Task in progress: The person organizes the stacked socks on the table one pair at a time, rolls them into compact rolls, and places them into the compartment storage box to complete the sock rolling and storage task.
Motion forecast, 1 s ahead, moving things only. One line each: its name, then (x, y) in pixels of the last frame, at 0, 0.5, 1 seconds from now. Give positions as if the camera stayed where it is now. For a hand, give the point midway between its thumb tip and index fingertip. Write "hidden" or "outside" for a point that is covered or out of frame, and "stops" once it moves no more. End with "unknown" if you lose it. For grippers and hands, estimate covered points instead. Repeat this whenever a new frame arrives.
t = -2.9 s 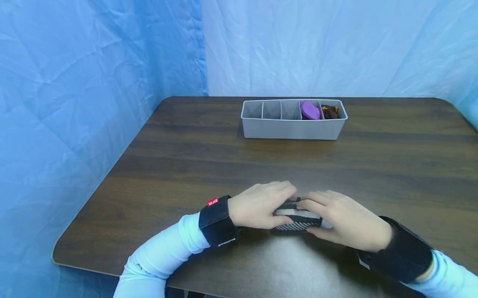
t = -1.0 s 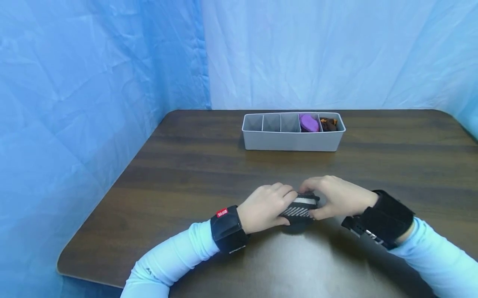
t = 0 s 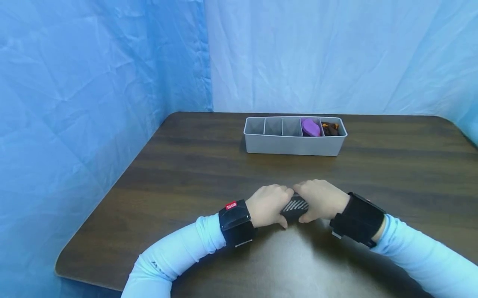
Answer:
black and gray patterned pair of socks: (296, 206) (299, 199) (300, 195)
left hand: (289, 210) (292, 209) (300, 222)
right hand: (294, 208) (298, 186) (298, 189)

